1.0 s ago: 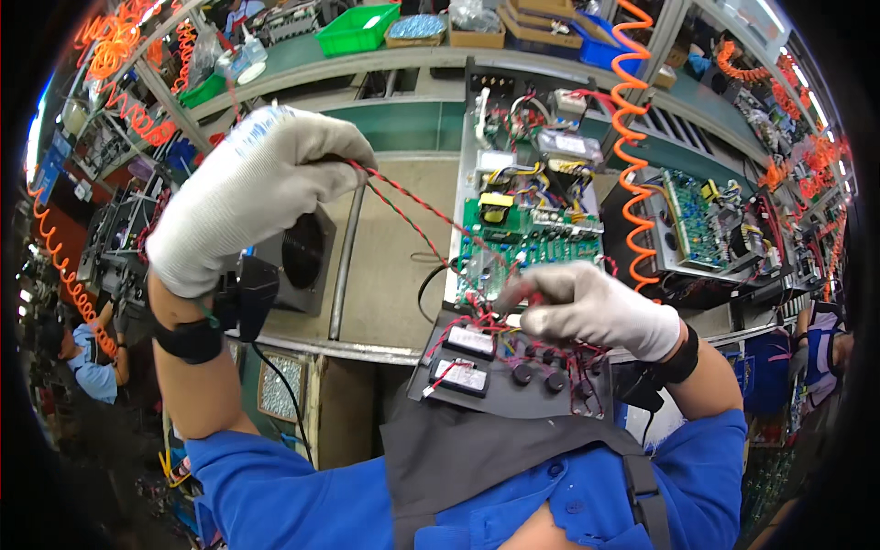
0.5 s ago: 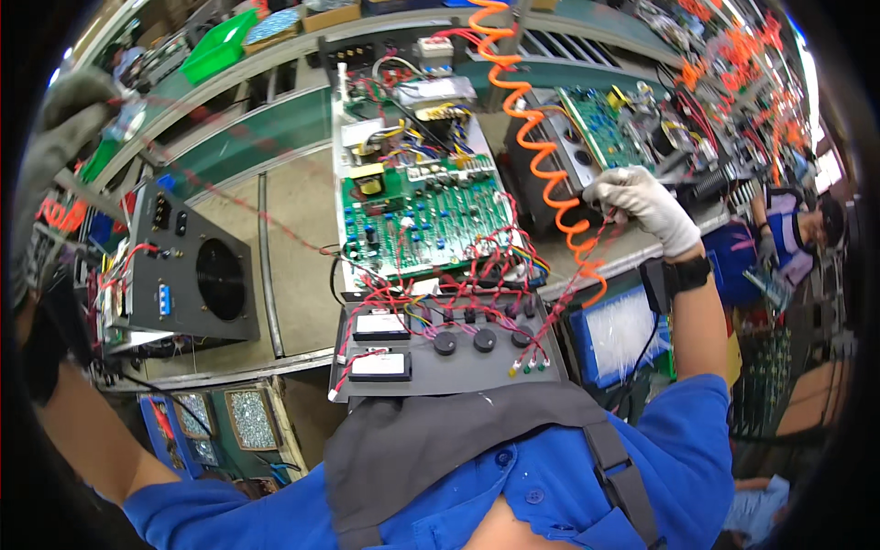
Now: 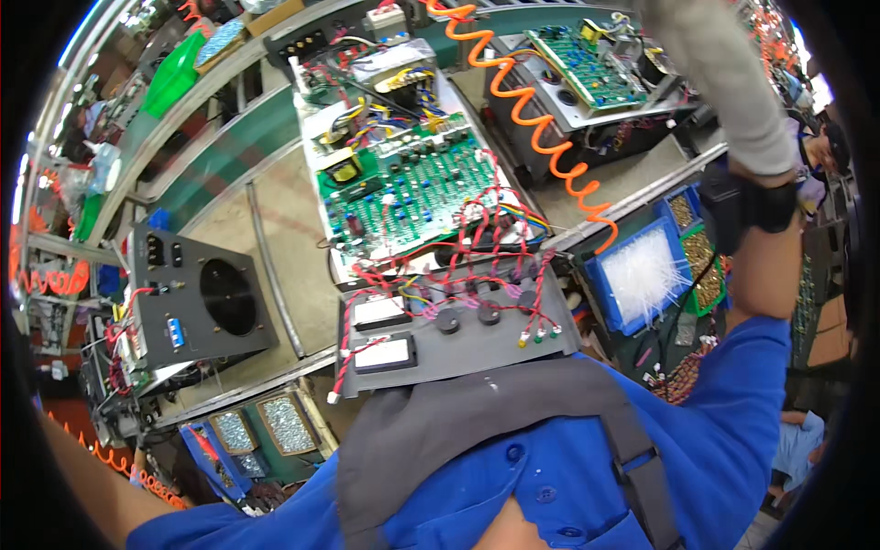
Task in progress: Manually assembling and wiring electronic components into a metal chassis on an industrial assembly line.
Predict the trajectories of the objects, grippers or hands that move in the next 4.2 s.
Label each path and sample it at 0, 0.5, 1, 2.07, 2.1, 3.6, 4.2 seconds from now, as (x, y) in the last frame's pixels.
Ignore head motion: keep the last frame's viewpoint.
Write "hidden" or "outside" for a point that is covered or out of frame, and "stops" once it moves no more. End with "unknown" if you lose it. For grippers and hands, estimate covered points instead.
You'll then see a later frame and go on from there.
red and black twisted wire: (220, 186) outside hidden (566, 56) (575, 51) (469, 246) (465, 246)
red and black twisted wire: (569, 171) outside outside (594, 85) (602, 85) (495, 307) (501, 307)

